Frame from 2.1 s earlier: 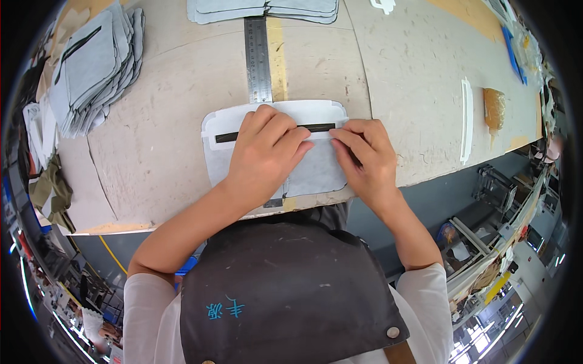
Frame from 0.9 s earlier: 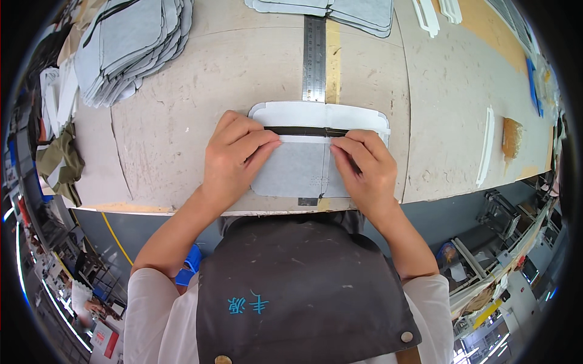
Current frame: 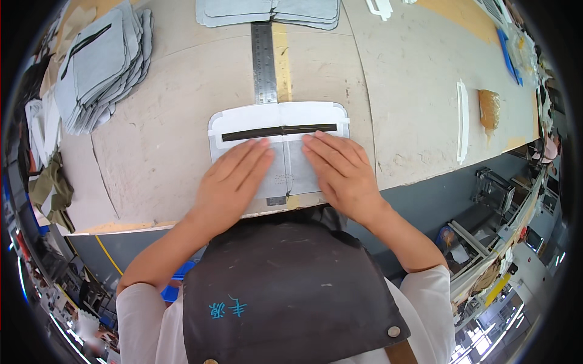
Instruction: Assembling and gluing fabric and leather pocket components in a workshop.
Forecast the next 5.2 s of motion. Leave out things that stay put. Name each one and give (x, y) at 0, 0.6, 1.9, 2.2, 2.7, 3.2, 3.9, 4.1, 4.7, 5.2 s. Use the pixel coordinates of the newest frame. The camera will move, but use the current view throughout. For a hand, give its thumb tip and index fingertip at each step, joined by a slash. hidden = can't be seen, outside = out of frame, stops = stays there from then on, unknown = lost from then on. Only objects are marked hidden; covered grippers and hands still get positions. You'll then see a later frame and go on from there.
left hand: (255, 176)/(270, 153) (238, 145)/(242, 126) (281, 116)/(280, 107) (290, 116)/(285, 106) (308, 107)/(291, 110) (305, 103)/(289, 107) (291, 103)/(274, 103) (290, 101)/(276, 100) (259, 104)/(252, 92) (257, 106)/(247, 105)
right hand: (325, 169)/(312, 148) (356, 130)/(347, 117) (310, 94)/(310, 89) (330, 141)/(327, 131) (329, 144)/(324, 130) (327, 145)/(323, 130) (328, 145)/(317, 122) (327, 146)/(309, 119) (315, 146)/(297, 123) (300, 145)/(280, 130)

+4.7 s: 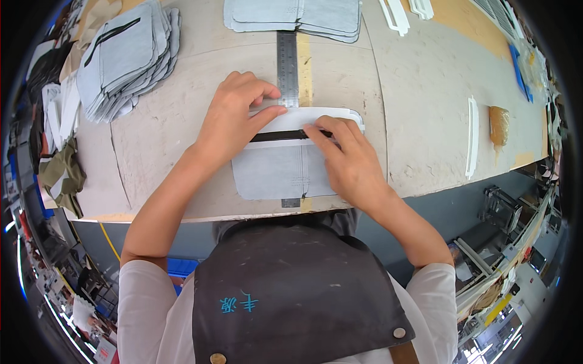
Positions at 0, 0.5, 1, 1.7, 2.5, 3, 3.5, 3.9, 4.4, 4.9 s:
grey and black pocket panel with white slotted strip: (297, 155) (297, 156) (297, 156) (304, 154) (304, 154) (304, 154) (303, 162) (299, 159) (297, 158) (303, 144)
left hand: (278, 110)/(272, 97) (275, 111)/(266, 110) (275, 121)/(274, 100) (301, 174)/(303, 121) (238, 183)/(248, 148) (236, 165)/(239, 145) (310, 127)/(310, 111) (300, 120)/(293, 123) (291, 120)/(284, 123) (227, 137)/(224, 148)
right hand: (329, 154)/(313, 130) (314, 152)/(297, 136) (316, 152)/(295, 130) (320, 148)/(311, 120) (351, 167)/(350, 130) (366, 166)/(360, 135) (364, 130)/(366, 105) (355, 143)/(353, 118) (352, 138)/(357, 111) (371, 119)/(376, 98)

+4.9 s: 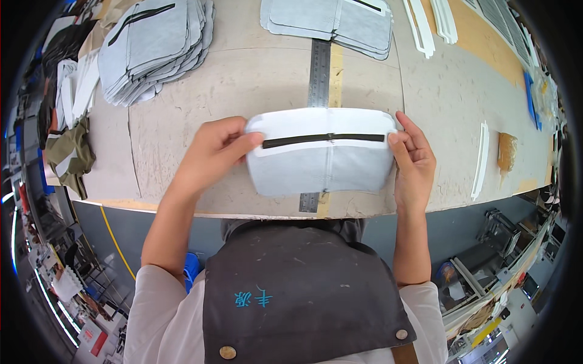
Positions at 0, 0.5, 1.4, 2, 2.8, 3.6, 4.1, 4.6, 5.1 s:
grey and black pocket panel with white slotted strip: (323, 152) (225, 134) (225, 134) (229, 153) (291, 65) (330, 8) stops
grey pocket panel with black slit: (146, 38) (146, 38) (146, 38) (146, 38) (146, 38) (146, 38) (146, 38) (137, 32) (265, 90)
left hand: (251, 136)/(247, 146) (264, 155)/(262, 158) (219, 160)/(193, 117) (273, 205)/(277, 179) (233, 76)/(227, 56) (240, 43)/(236, 18) (189, 55)/(187, 40) (175, 42)/(164, 47) (302, 131)/(296, 82)
right hand: (391, 135)/(396, 116) (352, 134)/(354, 104) (282, 185)/(286, 133) (323, 148)/(316, 120) (356, 92)/(350, 78) (374, 35)/(375, 22) (358, 60)/(354, 47) (344, 98)/(337, 86) (317, 82)/(303, 81)

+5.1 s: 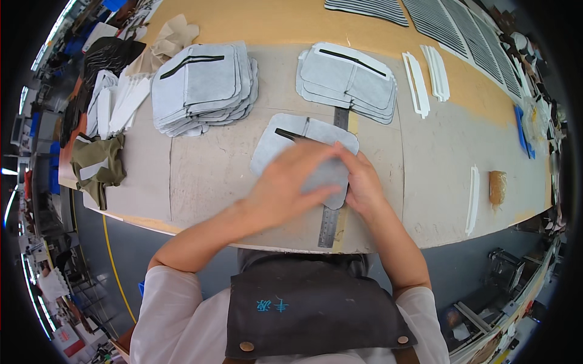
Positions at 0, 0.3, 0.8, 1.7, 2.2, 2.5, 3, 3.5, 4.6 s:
grey pocket panel with black slit: (302, 146) (328, 180) (337, 197) (336, 197) (337, 197) (337, 197) (337, 197) (337, 197) (345, 197)
left hand: (327, 180)/(327, 141) (291, 158)/(291, 150) (285, 159)/(276, 179) (295, 173)/(279, 177) (313, 189)/(318, 164) (323, 227)/(341, 194) (310, 221)/(324, 190) (326, 207)/(337, 172) (331, 228)/(343, 177)
right hand: (340, 142)/(326, 141) (371, 167)/(350, 163) (389, 178)/(389, 200) unknown

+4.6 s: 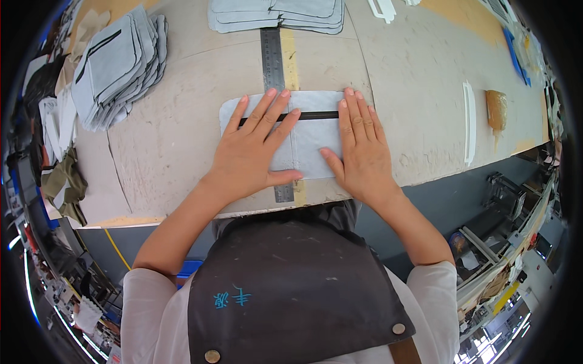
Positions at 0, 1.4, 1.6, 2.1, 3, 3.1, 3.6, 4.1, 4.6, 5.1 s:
white slotted reinforcement strip: (469, 123) (484, 126) (461, 125) (343, 105) (272, 82) (273, 84) (303, 98) (295, 107) (286, 107) (288, 109)
left hand: (296, 174)/(295, 111) (458, 131)/(460, 126) (426, 115)/(426, 105) (265, 111)/(264, 106) (185, 106)/(188, 97) (188, 107)/(191, 99) (203, 119)/(209, 92) (219, 117)/(218, 119) (230, 114)/(225, 118) (227, 115)/(221, 119)
right hand: (324, 149)/(343, 103) (470, 161)/(470, 148) (459, 138)/(474, 125) (424, 102)/(421, 92) (471, 126)/(465, 131) (461, 169)/(456, 179) (448, 162)/(461, 142) (363, 107)/(366, 107) (354, 106)/(354, 111) (351, 108)/(351, 113)

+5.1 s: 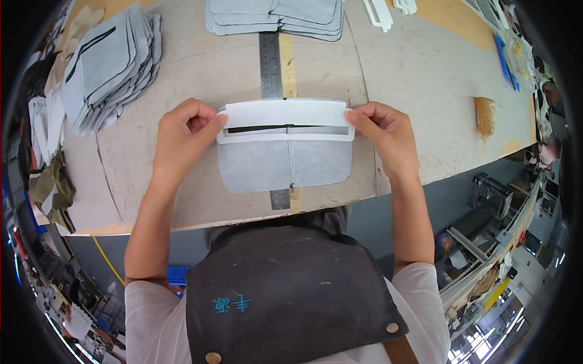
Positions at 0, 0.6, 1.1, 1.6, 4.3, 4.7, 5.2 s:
left hand: (222, 119)/(214, 123) (230, 118)/(219, 122) (231, 117)/(219, 120) (230, 117)/(219, 120) (224, 120)/(213, 125) (214, 126)/(210, 119) (214, 154)/(225, 138)
right hand: (347, 114)/(347, 118) (349, 107)/(353, 112) (349, 105)/(353, 111) (349, 105)/(353, 111) (357, 146)/(348, 128) stops

